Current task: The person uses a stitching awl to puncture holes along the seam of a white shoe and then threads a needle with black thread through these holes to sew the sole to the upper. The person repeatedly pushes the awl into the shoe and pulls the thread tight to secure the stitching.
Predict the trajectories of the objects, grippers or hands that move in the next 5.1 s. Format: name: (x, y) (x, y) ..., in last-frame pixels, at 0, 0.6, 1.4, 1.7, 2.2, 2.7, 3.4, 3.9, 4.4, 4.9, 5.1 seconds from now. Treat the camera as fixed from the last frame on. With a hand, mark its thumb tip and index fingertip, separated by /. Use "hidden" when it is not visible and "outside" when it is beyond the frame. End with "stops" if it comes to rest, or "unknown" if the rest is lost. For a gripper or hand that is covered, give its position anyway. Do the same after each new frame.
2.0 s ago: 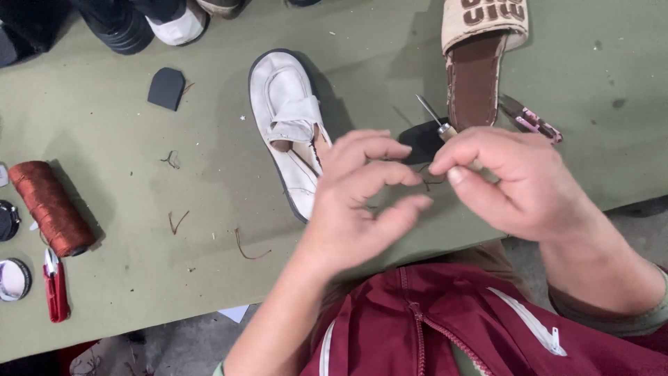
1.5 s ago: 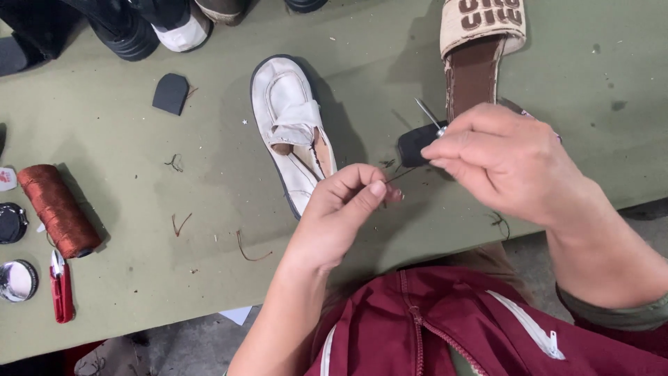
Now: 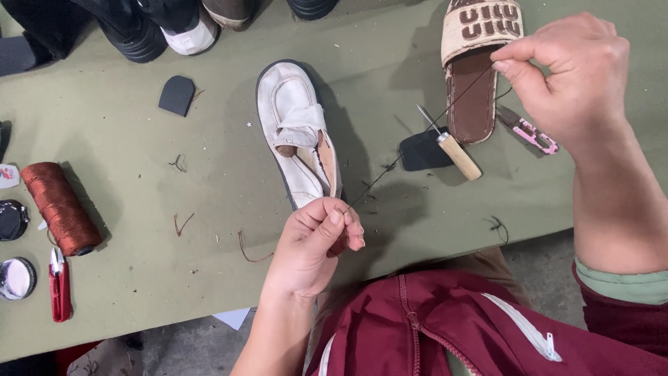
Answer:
length of black thread: (415, 143) (409, 134) (363, 156) (358, 170) (365, 189) (367, 191) stops
left hand: (341, 212)/(349, 223) (337, 208)/(341, 214) (346, 191)/(355, 192) (358, 192)/(365, 193) (357, 200)/(362, 207) (353, 200)/(361, 204) (361, 206)/(367, 206) (365, 209)/(371, 206) (364, 204)/(368, 201) (359, 196)/(364, 202) (357, 195)/(362, 203)
right hand: (502, 54)/(497, 59) (486, 56)/(486, 60) (408, 119)/(406, 120) (369, 201)/(371, 199) (374, 207)/(374, 211) (376, 196)/(376, 198) (379, 198)/(385, 195) (380, 195)/(378, 196) (385, 185)/(380, 199) (382, 188)/(377, 200) (377, 190)/(375, 200)

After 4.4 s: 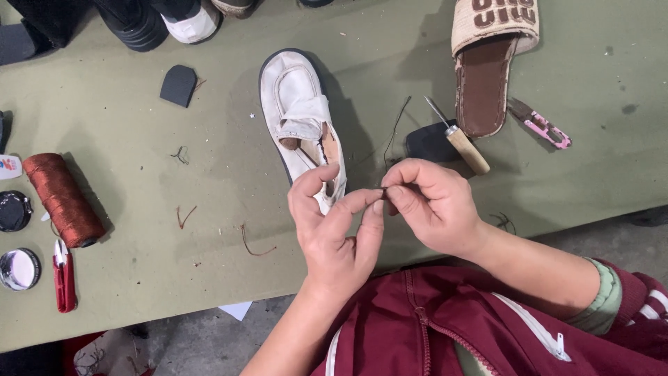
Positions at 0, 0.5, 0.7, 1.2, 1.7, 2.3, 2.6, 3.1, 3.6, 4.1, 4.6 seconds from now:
length of black thread: (383, 187) (380, 188) (378, 189) (373, 195) (370, 196) (383, 190) (379, 192) (393, 169) (388, 190) (381, 177) (383, 192)
left hand: (372, 199)/(376, 197) (367, 192)/(373, 197) (365, 191)/(370, 198) (362, 196)/(359, 199) (346, 195)/(350, 201) (382, 197)/(374, 184) (361, 190)/(369, 196) (350, 188)/(353, 183) (387, 195)/(388, 198) (383, 194)/(387, 202) (370, 201)/(377, 202)
right hand: (393, 180)/(388, 194) (390, 183)/(385, 195) (385, 185)/(383, 195) (381, 194)/(380, 198) (382, 196)/(378, 194) (396, 184)/(395, 184) (391, 194)/(387, 190) (419, 157)/(413, 158) (402, 176)/(391, 166) (395, 206)/(390, 206) (394, 198)/(396, 199)

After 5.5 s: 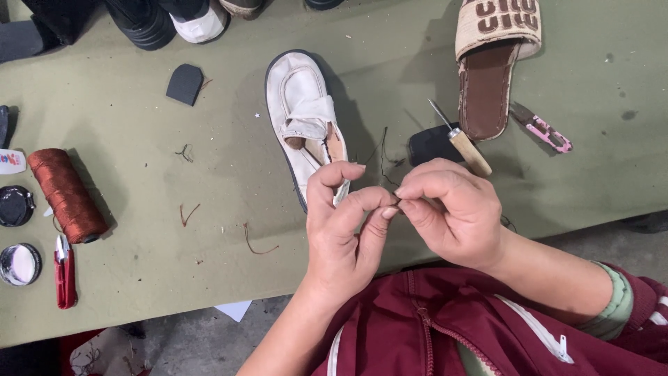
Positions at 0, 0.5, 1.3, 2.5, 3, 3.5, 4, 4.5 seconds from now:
white loafer with dark sole: (306, 127) (306, 127) (306, 127) (306, 127) (306, 127) (306, 127) (306, 127) (334, 119)
length of black thread: (396, 195) (396, 195) (392, 199) (405, 228) (370, 191) (321, 208) (250, 196) (286, 179)
left hand: (385, 203)/(391, 207) (388, 208)/(392, 208) (387, 198)/(381, 201) (424, 258)/(425, 216) (323, 237)/(331, 246) (348, 231)/(313, 183) (260, 210)/(273, 209) (323, 212)/(321, 202)
right hand: (404, 197)/(401, 193) (408, 187)/(406, 199) (403, 202)/(403, 204) (425, 219)/(411, 228) (440, 124)/(432, 114) (328, 199)/(322, 193) (362, 116)/(339, 103) (362, 136)/(360, 137)

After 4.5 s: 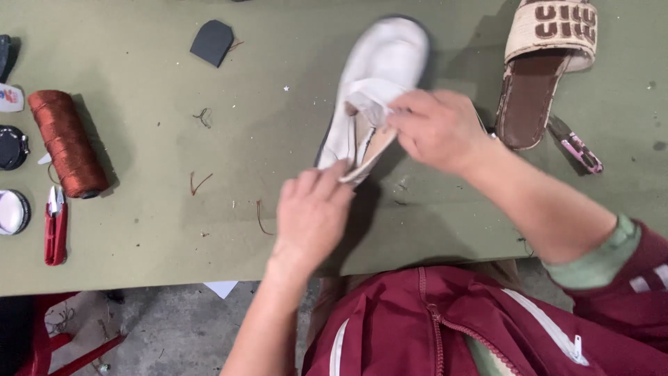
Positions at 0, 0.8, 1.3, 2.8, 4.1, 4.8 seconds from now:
white loafer with dark sole: (373, 102) (406, 126) (412, 104) (401, 89) (398, 79) (395, 80)
length of black thread: (319, 157) (364, 142) hidden (309, 208) (344, 108) (351, 109)
wooden-handled stitching awl: hidden (484, 154) (513, 160) (418, 169) (414, 158) (415, 165)
left hand: (348, 198)/(347, 187) (386, 193)/(367, 149) (371, 134)/(359, 140) (347, 107)/(339, 134) (386, 153)/(341, 121) (372, 139)/(353, 123)
right hand: (397, 125)/(395, 125) (484, 186)/(503, 158) (519, 187)/(518, 166) (428, 184)/(427, 161) (427, 173)/(425, 146) (423, 180)/(423, 151)

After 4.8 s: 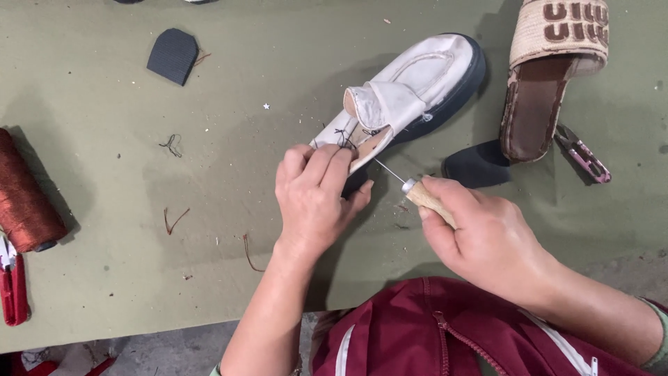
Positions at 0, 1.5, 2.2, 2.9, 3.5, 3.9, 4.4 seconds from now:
white loafer with dark sole: (395, 107) (381, 101) (380, 101) (378, 98) (384, 99) stops
wooden-handled stitching awl: (417, 193) (423, 211) (425, 212) (419, 206) (415, 206) (412, 202) (403, 202)
left hand: (371, 173)/(347, 156) (342, 162)/(349, 151) (341, 164)/(349, 151) (340, 158)/(348, 150) (351, 159)/(353, 151) (357, 157)/(353, 152) (377, 197)/(342, 148)
right hand: (430, 215)/(427, 181) (424, 226)/(426, 198) (426, 227)/(429, 198) (429, 205)/(418, 214) (418, 216)/(415, 205) (412, 213)/(411, 192) (406, 214)/(404, 190)

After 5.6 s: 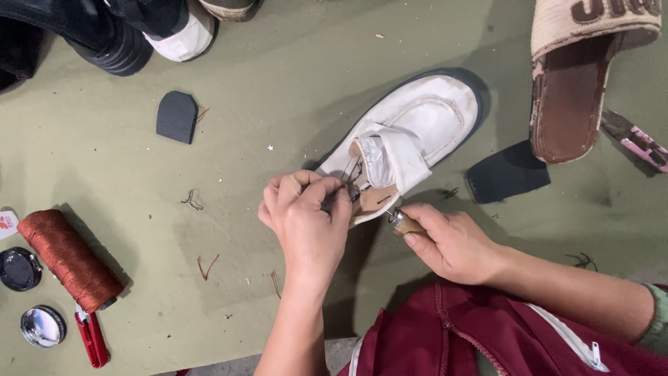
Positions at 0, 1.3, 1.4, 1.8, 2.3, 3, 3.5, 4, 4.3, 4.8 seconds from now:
length of black thread: (352, 183) (358, 198) (358, 196) (359, 193) (355, 192) (356, 200) (353, 193) (353, 199) (355, 200) (362, 194)
wooden-handled stitching awl: (403, 222) (417, 229) stops
left hand: (339, 192)/(341, 189) (353, 201)/(353, 201) (353, 201)/(354, 199) (351, 198)/(352, 197) (351, 197)/(352, 195) (339, 203)/(334, 202) (338, 207)/(341, 196) (337, 219)/(335, 213) (341, 213)/(340, 208) (358, 205)/(358, 213)
right hand: (409, 232)/(402, 214) (373, 183)/(368, 182) (371, 180)/(373, 182) (367, 174)/(370, 178) (366, 180)/(373, 178) (371, 185)/(381, 185) (365, 181)/(363, 179) (368, 190)/(374, 187) stops

